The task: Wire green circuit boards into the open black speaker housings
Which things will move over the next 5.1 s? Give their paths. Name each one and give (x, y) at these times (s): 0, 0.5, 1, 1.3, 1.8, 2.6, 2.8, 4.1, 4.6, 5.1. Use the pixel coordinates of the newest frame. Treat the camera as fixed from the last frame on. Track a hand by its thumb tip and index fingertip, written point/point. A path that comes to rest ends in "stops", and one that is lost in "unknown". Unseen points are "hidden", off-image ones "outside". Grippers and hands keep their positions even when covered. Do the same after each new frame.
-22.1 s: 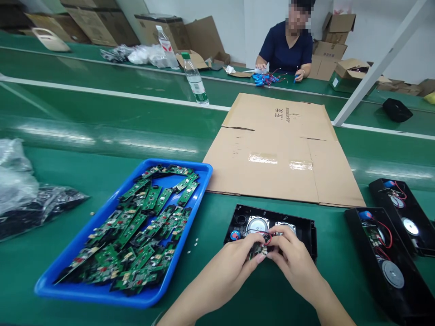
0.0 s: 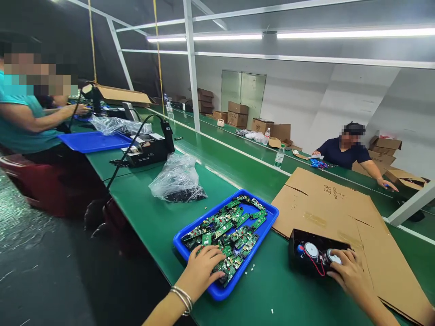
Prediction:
open black speaker housing: (318, 254) (334, 290) outside stops
green circuit board: hidden hidden (231, 255) (282, 292) (305, 316) (301, 319) (300, 321) hidden hidden outside
left hand: (219, 271)/(226, 259) (216, 268)/(212, 263) (236, 260)/(228, 255) (291, 298)/(274, 293) (300, 323)/(303, 310) (298, 323)/(299, 300) (299, 324)/(300, 302) unknown

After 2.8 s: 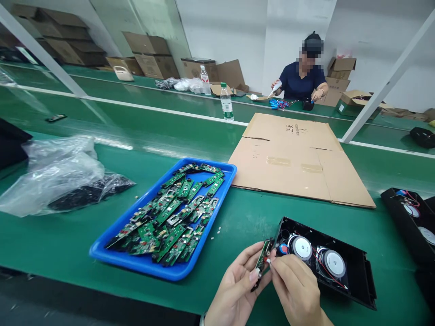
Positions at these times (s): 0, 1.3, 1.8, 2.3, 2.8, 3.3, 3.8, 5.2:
green circuit board: (262, 261) hidden hidden (297, 276) (303, 260) (304, 260) (308, 262) (302, 257)
right hand: (276, 266)/(266, 266) (322, 260)/(322, 264) (323, 254)/(316, 262) (322, 265)/(319, 268) (321, 258)/(315, 264) (318, 262)/(312, 269) (316, 260)/(311, 258) (323, 263)/(313, 264)

